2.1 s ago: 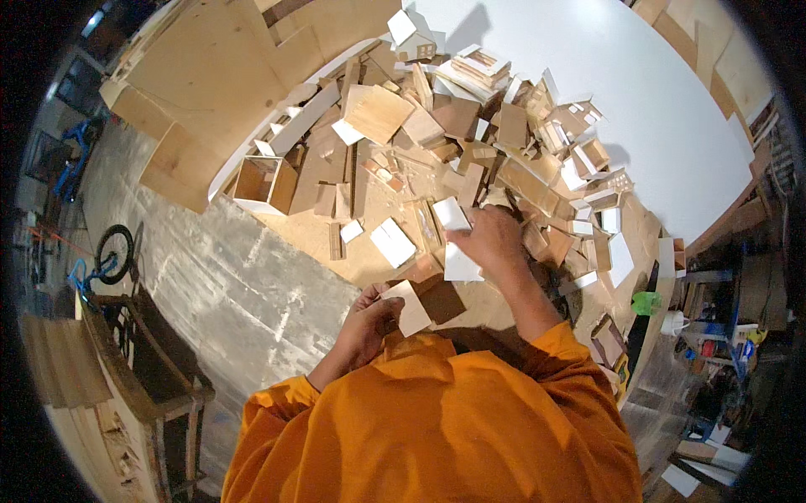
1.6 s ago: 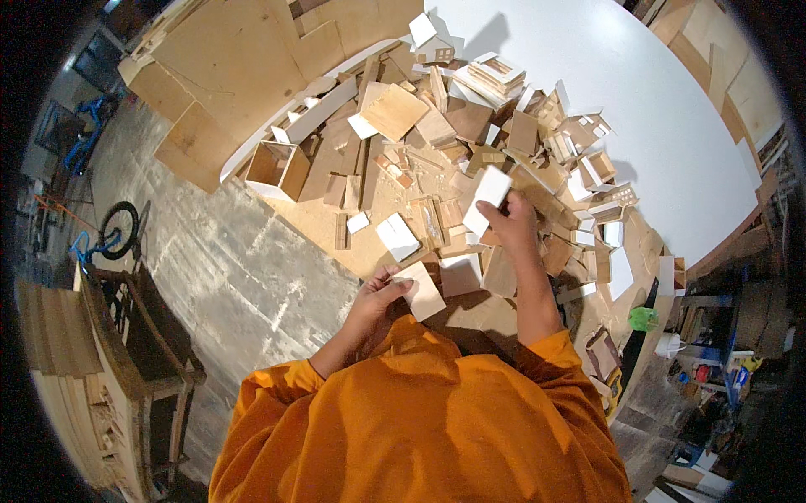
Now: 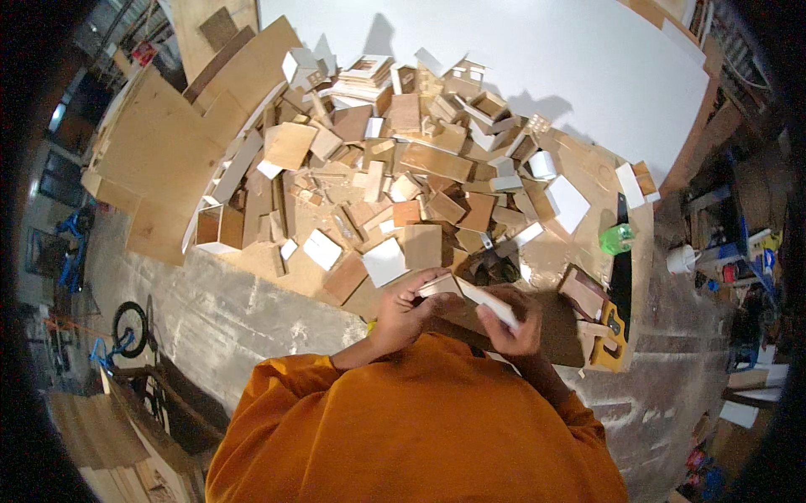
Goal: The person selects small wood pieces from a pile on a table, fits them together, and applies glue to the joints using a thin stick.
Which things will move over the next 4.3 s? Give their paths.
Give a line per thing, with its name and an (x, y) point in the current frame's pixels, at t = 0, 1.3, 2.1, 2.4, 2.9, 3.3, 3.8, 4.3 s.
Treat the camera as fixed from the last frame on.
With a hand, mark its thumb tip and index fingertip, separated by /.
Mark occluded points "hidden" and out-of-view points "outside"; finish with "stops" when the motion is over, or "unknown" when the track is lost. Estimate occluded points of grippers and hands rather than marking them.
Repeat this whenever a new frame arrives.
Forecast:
pale square plywood piece: (440, 287) (312, 288) (419, 283) (415, 276) (399, 269) (400, 264) (402, 266) (394, 270)
long white rectangular panel: (487, 303) (365, 198) stops
small white panel with pencil line: (321, 249) (319, 255) (432, 273) (437, 279) (424, 275) (428, 264) (423, 269) (418, 274)
left hand: (443, 296)/(446, 272) (309, 285)/(304, 276) (420, 278)/(414, 267) (426, 279)/(415, 266) (414, 272)/(403, 258) (413, 267)/(403, 257) (414, 268)/(403, 261) (400, 276)/(394, 265)
right hand: (480, 304)/(482, 290) (334, 260)/(336, 243) (441, 276)/(444, 265) (450, 303)/(452, 277) (438, 303)/(436, 276) (440, 277)/(444, 261) (432, 285)/(431, 267) (430, 290)/(423, 266)

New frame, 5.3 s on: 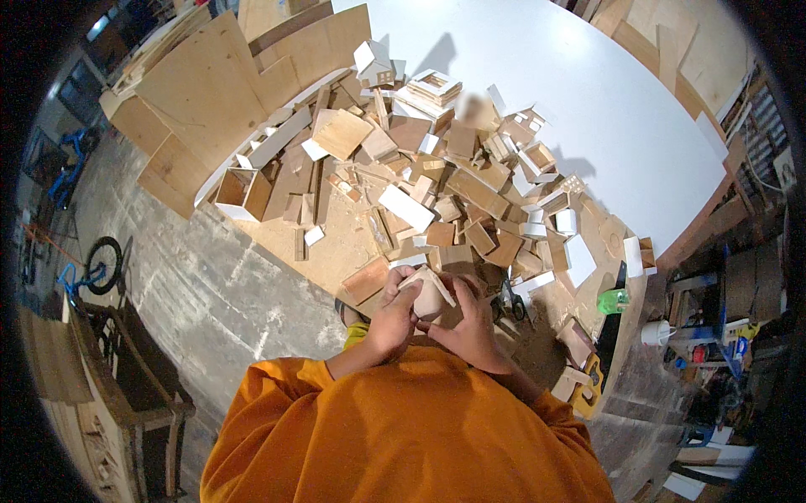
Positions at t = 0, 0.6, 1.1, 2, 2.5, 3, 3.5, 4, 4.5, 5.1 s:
pale square plywood piece: (423, 293) (438, 288) (435, 285) (442, 313) (443, 309) (438, 309) (383, 274) (383, 250) (356, 246) (359, 284)
long white rectangular panel: (405, 207) (405, 207) (405, 207) (405, 207) (405, 207) (405, 207) (405, 207) (422, 202) (443, 225) (429, 203)
small white panel with pencil line: (441, 287) (453, 270) (454, 265) hidden hidden hidden (404, 261) (391, 228) stops
left hand: (415, 279)/(415, 275) (418, 278)/(421, 271) (433, 293)/(433, 270) (443, 312)/(449, 286) (446, 311)/(453, 290) (439, 305)/(444, 294) (376, 269)/(384, 258) (380, 249)/(377, 222) (349, 249)/(351, 223) (353, 290)/(361, 262)
right hand: (424, 323)/(442, 277) (435, 309)/(454, 260) (442, 309)/(457, 252) (448, 336)/(444, 275) (450, 333)/(444, 275) (445, 334)/(442, 267) (422, 227)/(433, 201) (435, 210)/(436, 208) (462, 224)/(460, 224) (428, 278)/(425, 258)

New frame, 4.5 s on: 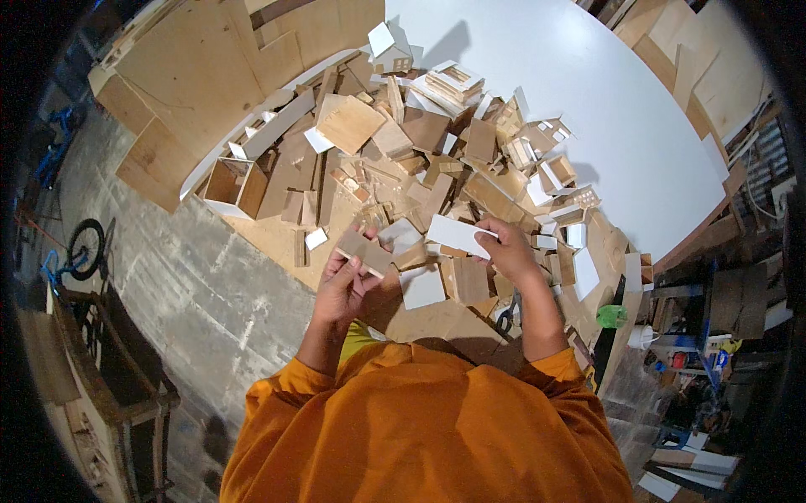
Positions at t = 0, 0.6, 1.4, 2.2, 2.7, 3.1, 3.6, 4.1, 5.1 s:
pale square plywood piece: (364, 253) (367, 295) (411, 309) (414, 310) (413, 309) (400, 295) (346, 289) (337, 297) (407, 274)
long white rectangular panel: (461, 236) (448, 216) stops
white square panel: (422, 287) (422, 286) (433, 291) (440, 292) (444, 290) (425, 272) (365, 263) (355, 273) (437, 258)
left hand: (358, 257)/(358, 226) (362, 304)/(368, 270) (408, 320)/(414, 298) (411, 316)/(419, 300) (406, 310)/(414, 295) (377, 290)/(394, 283) (322, 286)/(338, 275) (316, 292)/(333, 281) (394, 273)/(401, 265)
right hand: (477, 233)/(473, 231) (438, 288)/(436, 267) (443, 289)/(449, 275) (445, 289)/(446, 284) (452, 277)/(446, 279) (466, 278)/(456, 274) (481, 284)/(493, 236) (475, 284)/(488, 248) (522, 281)/(519, 273)

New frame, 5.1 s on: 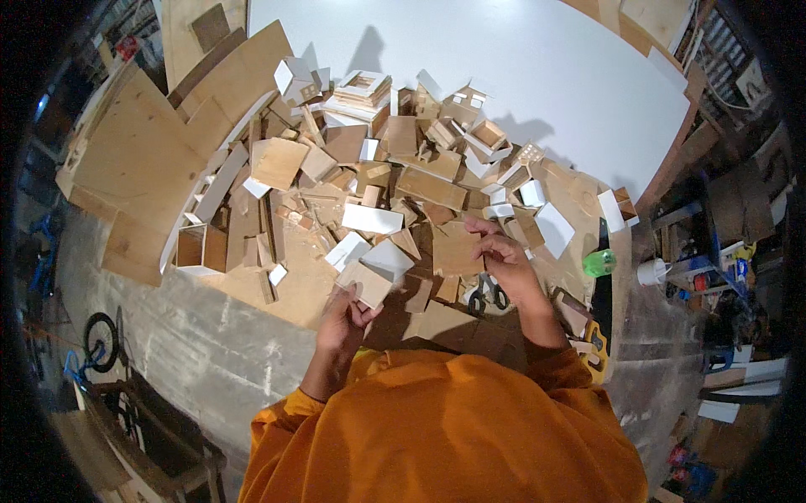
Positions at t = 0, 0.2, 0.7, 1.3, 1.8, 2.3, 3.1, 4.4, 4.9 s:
pale square plywood piece: (364, 284) (383, 293) (403, 304) (403, 301) (392, 293) (399, 296) (445, 305) (375, 394) (402, 400)
orange-brown plywood piece: (457, 249) (444, 271) (423, 284) (429, 293) (415, 284) (429, 292) (475, 309) (403, 387) (459, 387)
left hand: (350, 286)/(358, 277) (369, 295)/(379, 287) (396, 307)/(403, 289) (398, 305)/(398, 281) (390, 296)/(387, 273) (401, 303)/(398, 277) (452, 307)/(455, 295) (372, 401)/(376, 382) (396, 407)/(403, 390)
right hand: (480, 259)/(471, 251) (475, 271)/(461, 274) (448, 284)/(434, 289) (445, 291)/(430, 295) (423, 301)/(410, 275) (438, 312)/(440, 264) (486, 320)/(477, 302) (419, 400)/(415, 385) (469, 397)/(469, 381)

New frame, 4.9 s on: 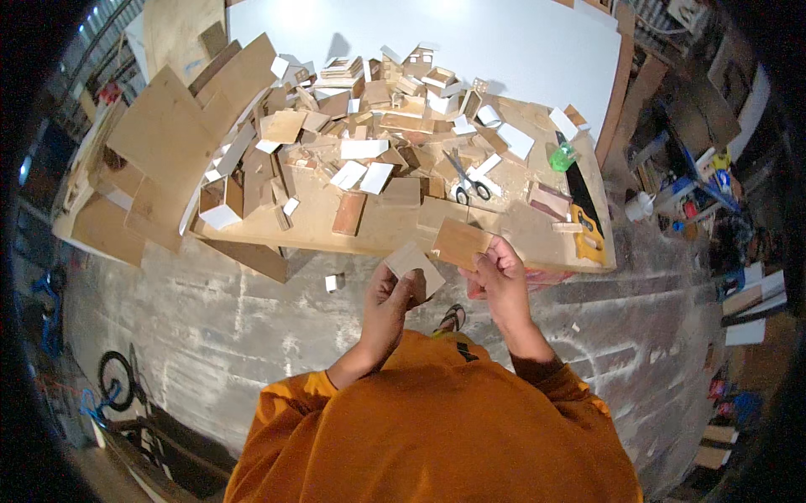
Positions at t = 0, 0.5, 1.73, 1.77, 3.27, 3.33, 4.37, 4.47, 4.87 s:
pale square plywood piece: (414, 270) (454, 217) (465, 156) (463, 156) (502, 192) (501, 192) (427, 198) (428, 197) (447, 180)
orange-brown plywood piece: (462, 244) (476, 204) (487, 179) (484, 176) (524, 206) (523, 206) (497, 198) (498, 200) (491, 204)
left hand: (410, 276)/(414, 262) (454, 224)/(452, 211) (476, 168)/(471, 152) (474, 169)/(469, 152) (488, 210)/(500, 170) (487, 212)/(499, 167) (433, 204)/(420, 184) (431, 204)/(414, 178) (497, 228)/(480, 172)
right hand: (474, 250)/(470, 237) (487, 224)/(489, 206) (491, 196)/(498, 178) (491, 198)/(498, 176) (512, 210)/(533, 203) (512, 211)/(533, 203) (508, 200)/(497, 189) (509, 202)/(498, 192) (498, 201)/(481, 199)

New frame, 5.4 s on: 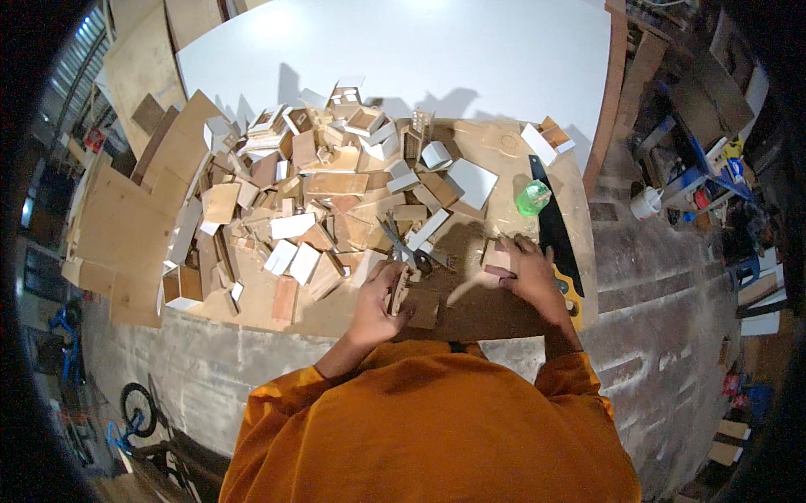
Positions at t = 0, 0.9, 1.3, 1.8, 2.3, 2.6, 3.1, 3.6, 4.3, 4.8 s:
orange-brown plywood piece: (399, 290) (384, 285) (372, 285) (357, 286) (367, 288) (359, 298) hidden hidden (355, 304) (367, 309)
sandpaper sanding block: (501, 259) (389, 243) (358, 301) (371, 258) (388, 242) (367, 276) (352, 319) (343, 326) (382, 268) (380, 294)
left hand: (408, 304)/(407, 268) (401, 289)/(395, 267) (383, 292)/(377, 271) (375, 290)/(374, 265) (373, 299)/(381, 264) (377, 293)/(375, 271) (371, 294)/(369, 268) (372, 309)/(368, 288) (365, 315)/(377, 287) (384, 309)/(381, 281)
right hand: (503, 276)/(508, 238) (386, 272)/(383, 229) (368, 299)/(363, 250) (367, 289)/(359, 243) (383, 263)/(383, 212) (364, 302)/(358, 257) (360, 310)/(345, 272) (352, 317)/(342, 279) (387, 294)/(384, 246) (380, 314)/(374, 270)

